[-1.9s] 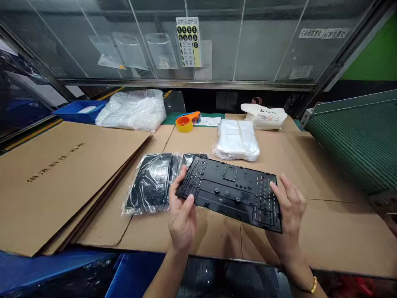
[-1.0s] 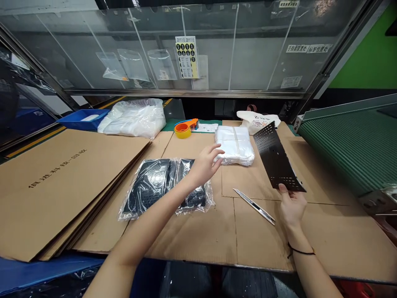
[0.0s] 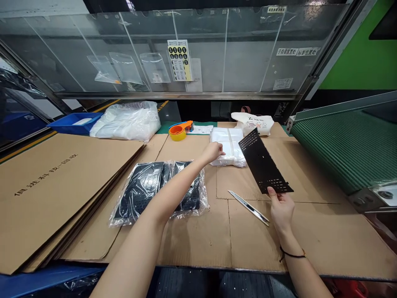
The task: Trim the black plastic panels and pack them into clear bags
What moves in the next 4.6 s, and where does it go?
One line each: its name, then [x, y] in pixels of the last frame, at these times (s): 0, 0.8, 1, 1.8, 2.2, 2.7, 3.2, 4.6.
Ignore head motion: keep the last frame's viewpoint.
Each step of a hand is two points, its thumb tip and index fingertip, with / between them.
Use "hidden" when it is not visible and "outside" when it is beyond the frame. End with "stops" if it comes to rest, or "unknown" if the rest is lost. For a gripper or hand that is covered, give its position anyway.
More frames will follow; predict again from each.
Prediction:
black perforated plastic panel: [263, 163] [258, 165] [257, 165] [249, 169] [248, 168] [245, 167] [244, 167] [244, 200]
clear plastic bag: hidden hidden hidden hidden hidden hidden [222, 146] [225, 166]
left hand: [223, 154]/[219, 153] [222, 153]/[221, 152] [225, 151]/[224, 149] [226, 147]/[223, 149] [225, 145]/[223, 145] [228, 139]/[226, 143] [220, 126]/[221, 131] [221, 174]/[225, 173]
right hand: [269, 187]/[267, 185] [266, 188]/[264, 185] [264, 188]/[262, 187] [257, 190]/[256, 195] [257, 189]/[256, 194] [254, 187]/[252, 190] [251, 186]/[250, 192] [246, 227]/[247, 226]

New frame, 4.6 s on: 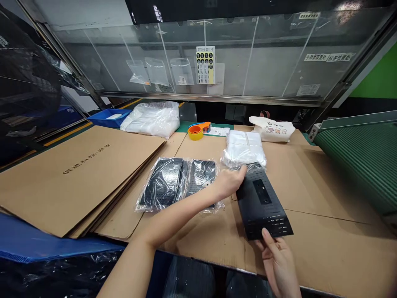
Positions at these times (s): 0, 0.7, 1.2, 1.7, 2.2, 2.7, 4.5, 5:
black perforated plastic panel: [262, 203] [240, 194] [262, 196] [258, 189] [219, 195] [205, 185] stops
black perforated plastic panel: hidden hidden hidden hidden hidden hidden outside [347, 155]
clear plastic bag: [243, 168] [240, 191] [264, 196] [264, 190] [222, 197] [207, 186] [203, 185] [203, 185]
left hand: [238, 175]/[242, 175] [264, 226]/[266, 225] [264, 245]/[262, 246] [237, 228]/[235, 232] [212, 200]/[215, 193] [189, 202]/[185, 192] unknown
right hand: [264, 229]/[264, 229] [252, 230]/[256, 229] [260, 233]/[258, 225] [262, 226]/[258, 215] [233, 225]/[220, 213] [218, 208]/[204, 196] outside unknown

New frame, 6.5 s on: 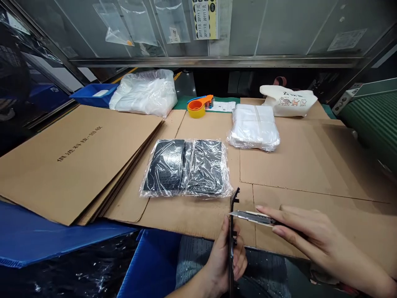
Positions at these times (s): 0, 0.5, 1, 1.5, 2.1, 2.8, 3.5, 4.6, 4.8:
black perforated plastic panel: [232, 240] [231, 253] [230, 257] [229, 258] [229, 258] [230, 258] [230, 210] [253, 205] [258, 202]
silver utility knife: [256, 218] [255, 224] [256, 229] [256, 240] [254, 232] [255, 262] [274, 191] hidden hidden
left hand: [224, 218]/[237, 236] [225, 229]/[235, 253] [222, 232]/[233, 259] [223, 236]/[232, 259] [224, 232]/[234, 256] [224, 230]/[237, 258] [204, 200]/[198, 190] [199, 196]/[209, 189] [205, 193]/[214, 189]
right hand: [276, 227]/[257, 206] [286, 242]/[261, 210] [288, 252]/[263, 220] [288, 253]/[262, 220] [289, 252]/[263, 217] [286, 275]/[258, 241] [275, 194]/[272, 186] [299, 200]/[282, 195] [304, 198]/[288, 193]

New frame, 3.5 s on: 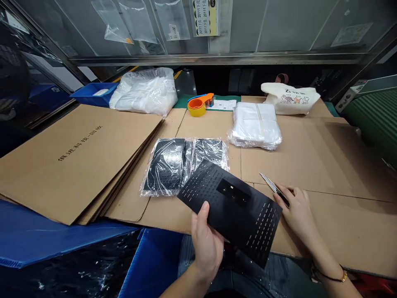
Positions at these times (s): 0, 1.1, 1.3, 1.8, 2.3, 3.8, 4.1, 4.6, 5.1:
black perforated plastic panel: [231, 210] [254, 205] [260, 203] [255, 200] [241, 208] [316, 149] [313, 147] [298, 150] [281, 153]
silver utility knife: [275, 190] hidden hidden hidden [317, 209] stops
left hand: [204, 200]/[199, 190] [200, 197]/[210, 188] [206, 193]/[215, 189] [206, 191]/[207, 187] [193, 199]/[196, 175] [250, 135]/[249, 138] [249, 134]/[249, 137] [250, 130]/[247, 129] [256, 126]/[251, 129]
right hand: [277, 194]/[274, 185] [301, 200]/[284, 195] [307, 197]/[290, 192] [307, 201]/[288, 197] [288, 214]/[282, 199] [319, 174]/[311, 172] [316, 175]/[307, 172] [305, 176]/[299, 174] [292, 176]/[285, 178]

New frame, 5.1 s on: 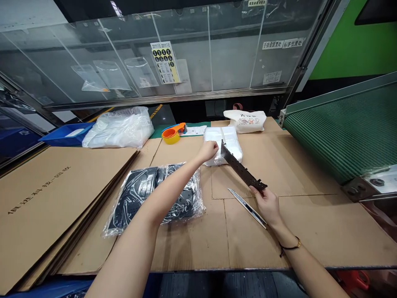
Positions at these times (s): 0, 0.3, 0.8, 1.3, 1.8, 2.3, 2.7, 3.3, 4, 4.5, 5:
black perforated plastic panel: [242, 168] [242, 167] [261, 162] [243, 191] [240, 196] [237, 206] [238, 189] [223, 182] [207, 190] [209, 179] [176, 191]
clear plastic bag: hidden [216, 148] [215, 152] [217, 154] [217, 156] [217, 165] [223, 179] [227, 183] [214, 193] [214, 176] [179, 192]
left hand: [220, 147]/[217, 150] [216, 135]/[215, 138] [209, 151]/[207, 155] [211, 159]/[217, 163] [212, 160]/[219, 162] [229, 178]/[229, 166] [234, 201]/[242, 187] [221, 242]/[220, 208] [190, 231]/[202, 227] [190, 199]/[192, 181] [165, 187]/[162, 179]
right hand: [252, 187]/[251, 189] [251, 186]/[250, 188] [266, 188]/[263, 186] [259, 212]/[257, 208] [258, 220]/[257, 214] [240, 229]/[242, 228] [239, 220]/[241, 219] [237, 216]/[224, 205] [232, 217]/[215, 208] [213, 218]/[208, 212] [205, 224]/[200, 222]

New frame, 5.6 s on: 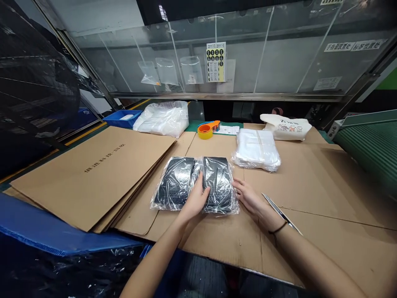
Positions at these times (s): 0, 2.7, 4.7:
stack of bagged black panels: [175, 184] [183, 181] [183, 182]
left hand: [208, 185]/[203, 170] [180, 168]/[177, 177] [239, 221]/[250, 204]
right hand: [231, 181]/[229, 178] [182, 164]/[183, 163] [283, 202]/[278, 193]

